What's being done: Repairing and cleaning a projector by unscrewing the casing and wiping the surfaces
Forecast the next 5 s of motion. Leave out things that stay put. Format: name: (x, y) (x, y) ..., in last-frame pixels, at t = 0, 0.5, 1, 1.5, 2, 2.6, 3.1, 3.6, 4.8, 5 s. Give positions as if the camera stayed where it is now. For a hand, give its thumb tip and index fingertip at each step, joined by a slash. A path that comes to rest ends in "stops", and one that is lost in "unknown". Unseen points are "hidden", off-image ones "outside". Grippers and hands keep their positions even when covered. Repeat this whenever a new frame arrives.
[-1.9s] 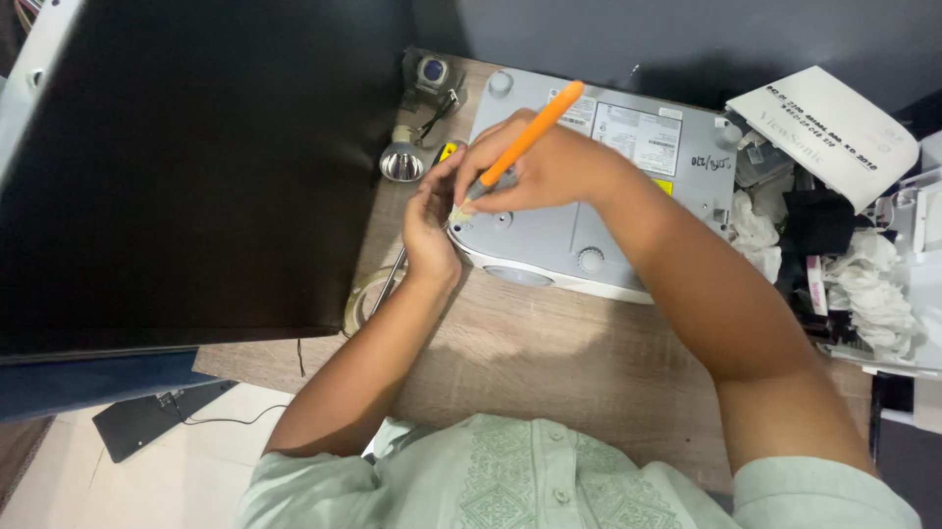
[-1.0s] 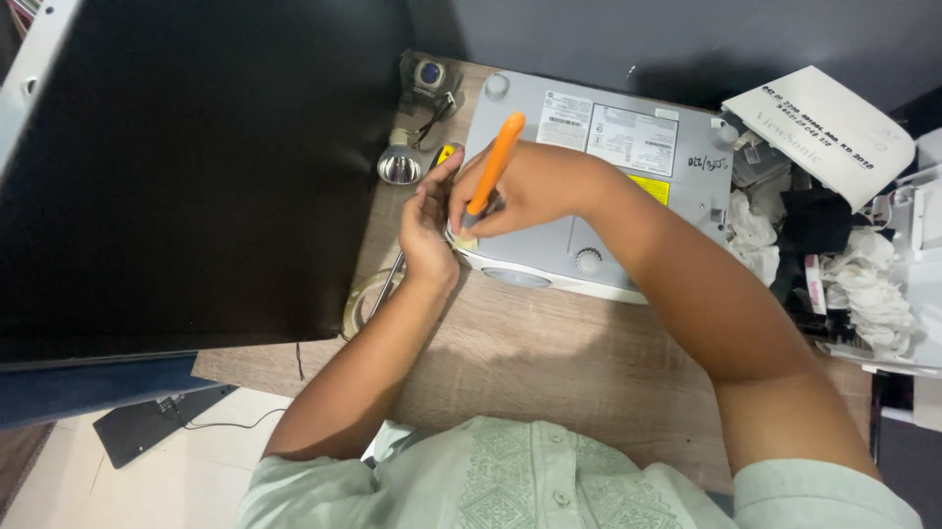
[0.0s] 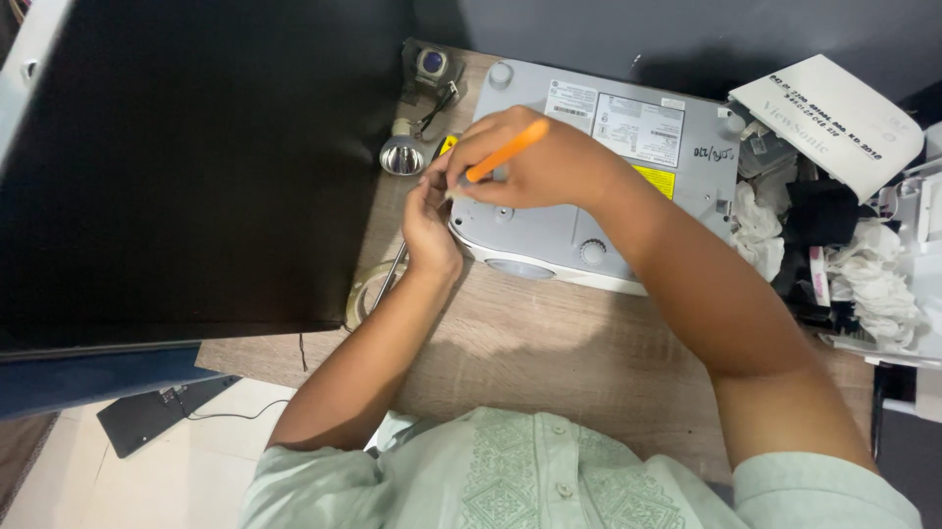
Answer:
orange-handled paintbrush: (493, 160) (488, 165) (501, 174) (498, 170) (496, 175) (535, 143) (526, 146) (555, 102) (759, 276) (747, 263)
left hand: (422, 180)/(446, 149) (425, 180)/(454, 143) (425, 182)/(455, 145) (423, 183)/(455, 145) (422, 181)/(453, 143) (452, 174)/(459, 144) (469, 179)/(458, 145) (469, 178)/(458, 145) (508, 191)/(512, 169) (510, 191)/(516, 172)
right hand: (460, 197)/(450, 189) (466, 203)/(452, 191) (458, 221)/(448, 220) (465, 221)/(454, 223) (459, 220)/(443, 221) (513, 204)/(495, 209) (507, 185)/(491, 195) (527, 145)/(510, 145) (681, 290)/(674, 282) (673, 266)/(666, 260)

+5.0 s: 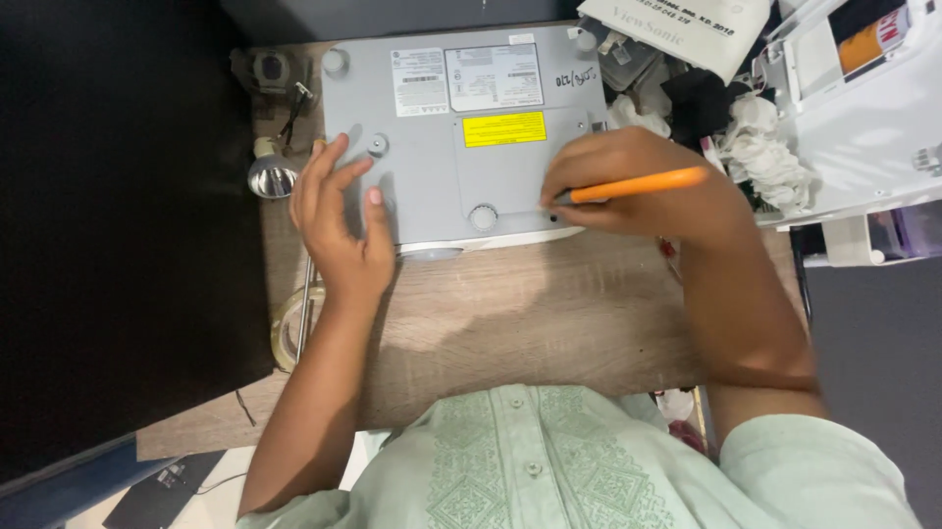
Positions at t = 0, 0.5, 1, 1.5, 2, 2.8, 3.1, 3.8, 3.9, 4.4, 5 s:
orange-handled paintbrush: (615, 190) (520, 247) (527, 210) (532, 215) (536, 288) stops
left hand: (371, 189)/(372, 167) (456, 245)/(455, 210) (434, 243)/(445, 207) (433, 243)/(444, 206) (443, 237)/(452, 207) (458, 256)/(472, 210) (450, 257)/(458, 203) (460, 244)/(459, 212) (459, 238)/(460, 208) (455, 245)/(455, 206) (469, 247)/(450, 219)
right hand: (556, 212)/(546, 209) (489, 215)/(490, 210) (539, 207)/(495, 148) (485, 250)/(539, 139) (547, 303)/(555, 275) (468, 333)/(496, 225) (476, 304)/(511, 200) (474, 298)/(489, 192) (481, 284)/(489, 183) (466, 229)/(482, 203) (497, 233)/(450, 215)

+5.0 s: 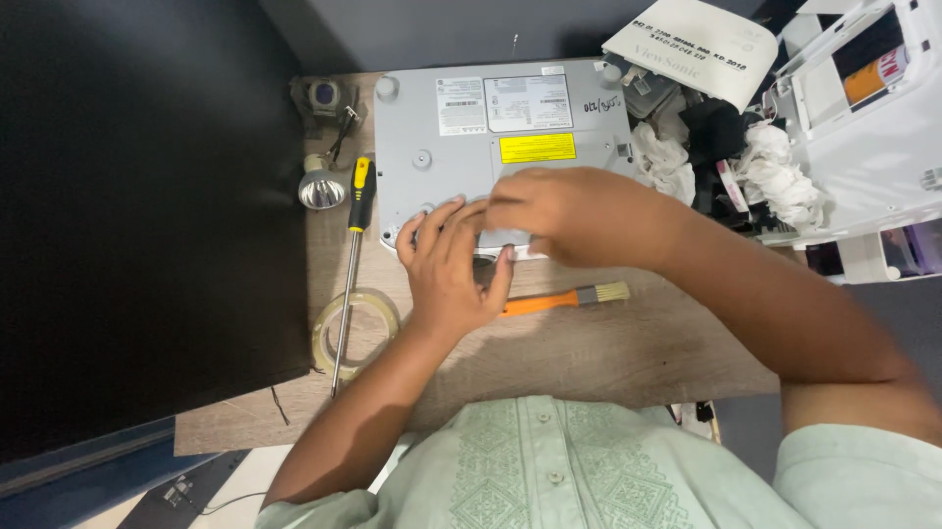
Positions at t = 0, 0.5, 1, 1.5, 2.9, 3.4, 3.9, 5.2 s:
left hand: (508, 252)/(492, 225) (505, 251)/(494, 230) (505, 250)/(496, 228) (506, 242)/(513, 214) (502, 259)/(507, 206) (506, 245)/(501, 225) (516, 237)/(510, 235) (510, 241)/(510, 230)
right hand: (534, 241)/(491, 223) (511, 255)/(513, 210) (512, 252)/(513, 211) (520, 248)/(524, 195) (523, 258)/(518, 189) (520, 256)/(510, 197) (528, 225)/(501, 224) (525, 236)/(503, 217)

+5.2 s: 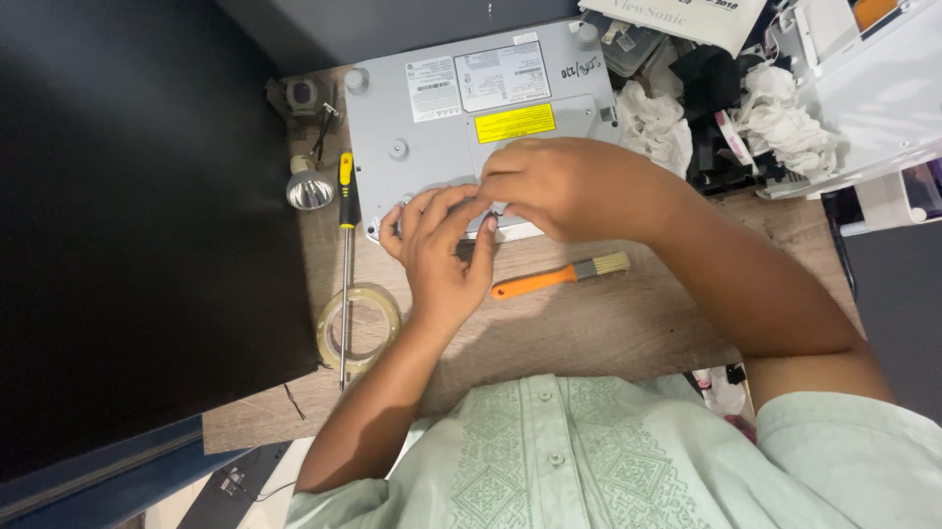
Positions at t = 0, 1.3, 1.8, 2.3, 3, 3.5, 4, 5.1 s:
orange-handled paintbrush: (561, 276) (561, 276) (561, 276) (561, 275) (619, 230) (583, 216) (581, 238) (559, 230)
left hand: (492, 220)/(491, 209) (486, 215)/(488, 213) (489, 217)/(490, 209) (505, 232)/(498, 188) stops
right hand: (505, 213)/(481, 196) (509, 219)/(484, 201) (493, 227)/(497, 191) (587, 290)/(582, 271) (553, 241)/(565, 223) (528, 215)/(534, 204) (527, 246)/(520, 249) (512, 245)/(495, 236)

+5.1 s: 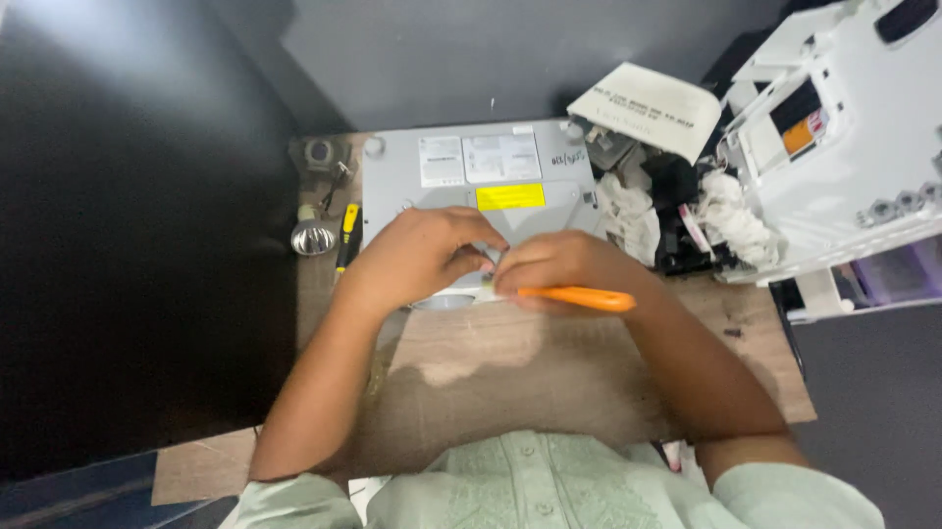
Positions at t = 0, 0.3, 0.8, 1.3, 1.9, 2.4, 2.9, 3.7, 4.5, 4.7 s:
orange-handled paintbrush: (551, 294) (560, 276) (572, 232) (572, 221) (572, 230) (571, 240) (576, 235) (573, 246) (571, 245) (580, 234)
left hand: (494, 265)/(504, 253) (493, 267)/(502, 249) (492, 274)/(503, 249) (485, 273)/(491, 251) stops
right hand: (509, 303)/(493, 295) (516, 278)/(510, 278) (516, 262)/(514, 246) (517, 253)/(514, 239) (511, 265)/(507, 254) (511, 262)/(507, 252) (513, 249)/(511, 240) (512, 270)/(512, 259) (511, 259)/(507, 248) (519, 246)/(516, 238)

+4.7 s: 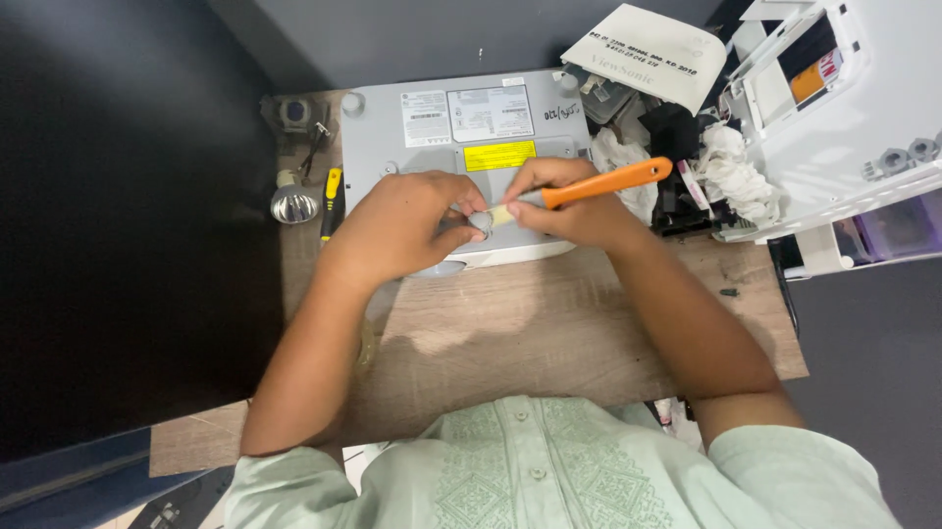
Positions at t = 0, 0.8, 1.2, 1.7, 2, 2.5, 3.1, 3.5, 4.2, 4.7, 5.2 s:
orange-handled paintbrush: (574, 193) (569, 207) (573, 197) (569, 212) (568, 204) (569, 202) (565, 202) (575, 201) (562, 200) (570, 203) (571, 211)
right hand: (510, 207)/(506, 198) (508, 225)/(510, 219) (509, 202)/(509, 194) (503, 230)/(506, 223) (511, 225)/(510, 216) (511, 218)/(509, 208) (505, 222)/(505, 212) (512, 227)/(513, 215) (507, 208)/(505, 197) (510, 218)/(509, 211) (510, 236)/(512, 228)

